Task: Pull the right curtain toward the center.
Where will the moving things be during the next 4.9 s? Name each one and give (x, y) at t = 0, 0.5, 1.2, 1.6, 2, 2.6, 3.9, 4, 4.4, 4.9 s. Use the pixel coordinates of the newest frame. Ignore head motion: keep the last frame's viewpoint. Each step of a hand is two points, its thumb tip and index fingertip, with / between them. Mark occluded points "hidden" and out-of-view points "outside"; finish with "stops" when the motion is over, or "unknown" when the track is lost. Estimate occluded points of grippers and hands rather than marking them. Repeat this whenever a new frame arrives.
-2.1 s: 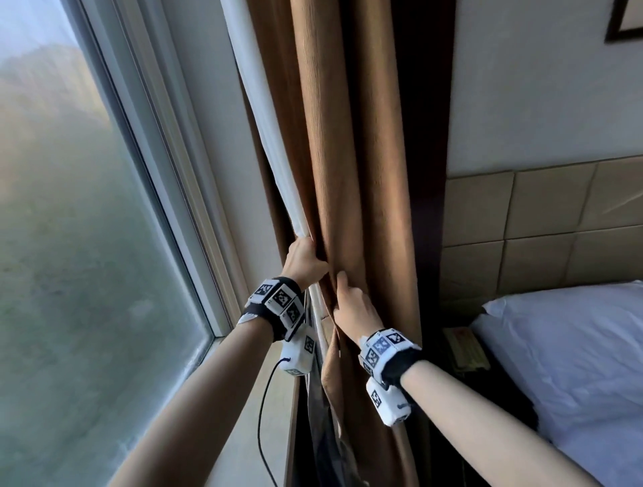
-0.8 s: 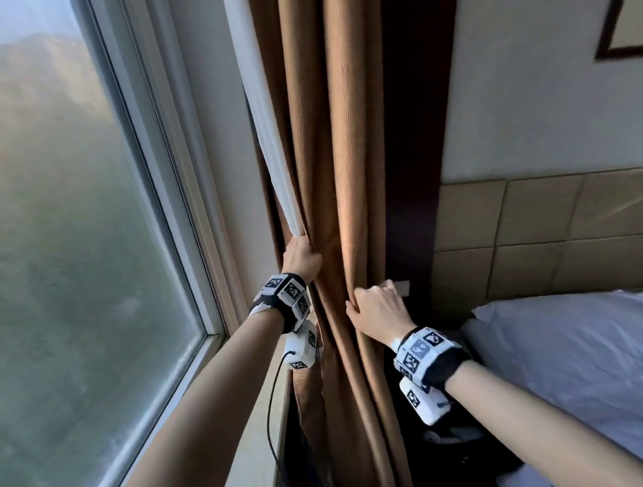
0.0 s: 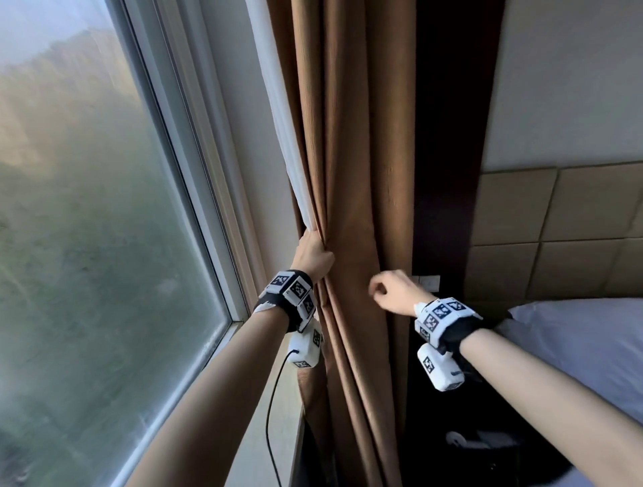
brown curtain with white lining: (354, 211) (355, 211) (353, 208) (348, 210) (351, 213) (362, 223) (386, 225) (381, 226) (373, 223) (359, 228)
left hand: (321, 257)/(331, 243) (321, 255)/(331, 235) (338, 252)/(339, 239) (343, 238)/(336, 233) (325, 246)/(329, 242) (347, 243)/(343, 233) (407, 221)/(368, 225) (374, 248)/(360, 240) (352, 247)/(344, 240) (353, 248)/(348, 241)
right hand: (376, 294)/(369, 297) (397, 267)/(402, 258) (353, 307)/(359, 273) (325, 304)/(328, 278) (392, 265)/(391, 247) (386, 258)/(390, 244) (375, 294)/(369, 290) (375, 297)/(364, 285) (413, 290)/(407, 294) (403, 269)/(406, 267)

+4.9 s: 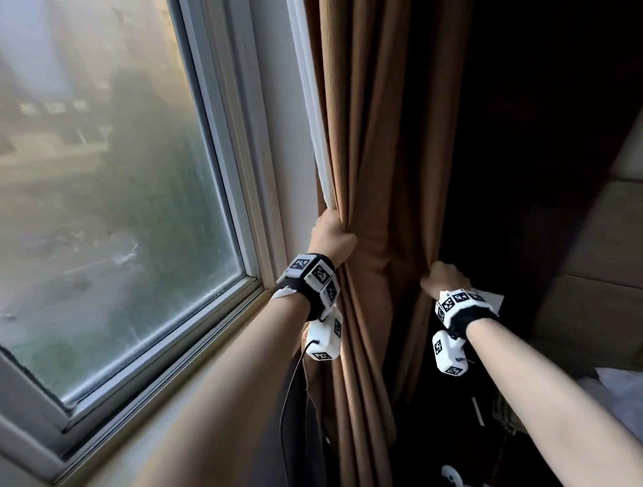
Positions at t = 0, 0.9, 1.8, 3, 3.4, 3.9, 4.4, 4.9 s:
brown curtain with white lining: (377, 216) (401, 219) (377, 217) (385, 219) (388, 219) (381, 218) (371, 223) (388, 222)
left hand: (345, 237)/(347, 228) (366, 242)/(366, 235) (324, 233)/(328, 220) (343, 233)/(345, 225) (374, 211)/(360, 233) (345, 247)/(352, 234) (333, 241)/(338, 229) (325, 242)/(329, 228)
right hand: (426, 277)/(434, 275) (400, 331)/(407, 336) (405, 276)/(402, 273) (424, 326)/(433, 331) (346, 311)/(346, 317) (347, 305)/(350, 306) (412, 257)/(439, 246) (484, 285)/(494, 294)

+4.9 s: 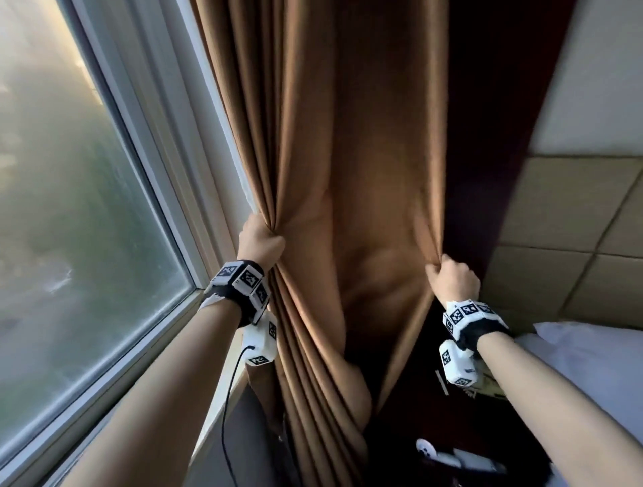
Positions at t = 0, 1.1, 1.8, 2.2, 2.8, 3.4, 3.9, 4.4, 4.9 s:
brown curtain with white lining: (337, 216) (321, 218) (283, 215) (286, 222) (299, 209) (312, 220) (284, 220) (285, 226) (321, 208)
left hand: (273, 244)/(276, 229) (281, 251)/(285, 242) (226, 236)/(229, 232) (225, 230)/(227, 229) (265, 243)/(270, 235) (271, 247)/(275, 235) (236, 232)/(228, 211) (235, 230)/(223, 209) (247, 238)/(249, 229)
right hand: (434, 267)/(443, 273) (304, 318)/(295, 313) (363, 239)/(393, 218) (362, 243)/(367, 243) (327, 312)/(339, 293) (287, 327)/(275, 296) (378, 242)/(389, 222) (353, 233)/(355, 225) (413, 268)/(410, 275)

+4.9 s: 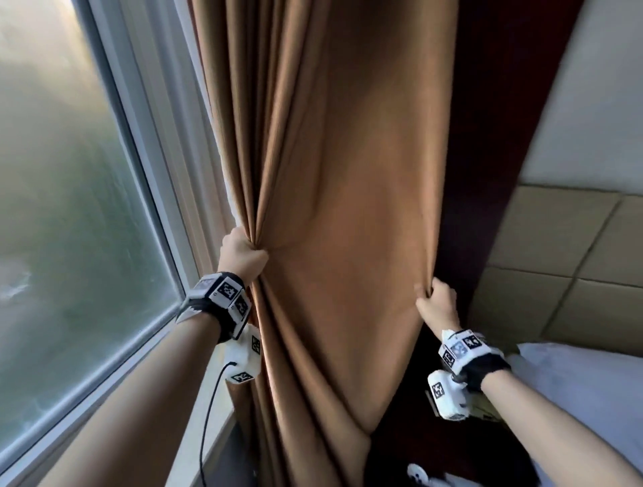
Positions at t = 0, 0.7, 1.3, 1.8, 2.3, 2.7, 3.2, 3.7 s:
brown curtain with white lining: (332, 226) (320, 207) (302, 226) (296, 209) (302, 211) (312, 222) (314, 213) (308, 210)
left hand: (256, 253)/(257, 244) (332, 234)/(313, 237) (287, 257)/(288, 250) (280, 255)/(278, 242) (284, 256)/(283, 243) (286, 260)/(289, 249) (295, 254)/(299, 246) (294, 251)/(296, 242)
right hand: (419, 289)/(417, 296) (301, 322)/(306, 301) (291, 306)/(287, 307) (349, 266)/(359, 246) (362, 284)/(367, 272) (353, 285)/(355, 277) (273, 333)/(275, 323) (296, 343)/(295, 350)

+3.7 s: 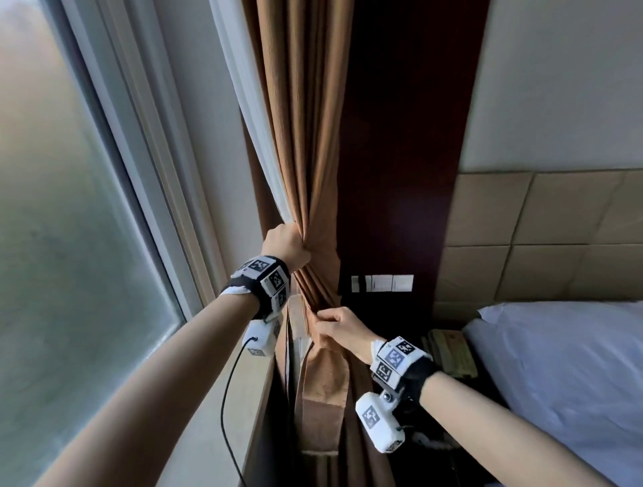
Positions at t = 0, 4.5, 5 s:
brown curtain with white lining: (306, 211) (350, 191) (336, 201)
brown fabric tieback strap: (323, 377) (359, 288) (347, 290)
left hand: (300, 249)/(298, 241) (363, 237)/(345, 204) (345, 243)/(334, 234)
right hand: (316, 329)/(316, 336) (404, 254)/(414, 240) unknown

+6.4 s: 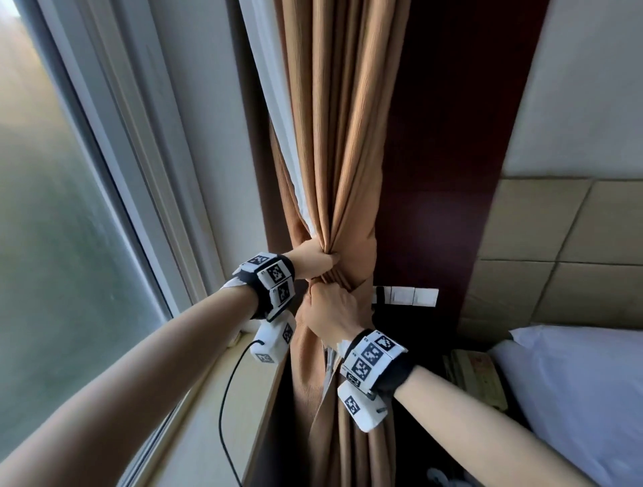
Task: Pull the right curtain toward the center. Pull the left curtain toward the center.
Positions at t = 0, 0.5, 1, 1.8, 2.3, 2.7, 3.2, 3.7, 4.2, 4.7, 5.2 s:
brown curtain with white lining: (335, 216) (323, 223) (328, 226) (336, 231) (342, 230) (342, 230) (342, 230) (342, 230) (342, 230) (342, 230) hidden
brown fabric tieback strap: (357, 301) (335, 315) (337, 314) (336, 319) (331, 319) (338, 320) (348, 308) (363, 302) (356, 301) (361, 306) hidden
left hand: (336, 254)/(333, 242) (332, 261)/(326, 249) (345, 257)/(336, 249) (334, 304)/(333, 312) (323, 301)/(340, 310) (345, 297)/(336, 305) (340, 289)/(340, 291) (356, 288)/(347, 293) (339, 285)/(336, 289) (47, 396)/(75, 395) unknown
right hand: (311, 293)/(312, 297) (311, 359)/(327, 372) (322, 353)/(325, 357) (334, 330)/(335, 337) (333, 320)/(347, 333) (337, 319)/(356, 333) (333, 326)/(345, 343) (349, 316)/(374, 326) (361, 313)/(376, 326) (163, 374)/(158, 378) unknown

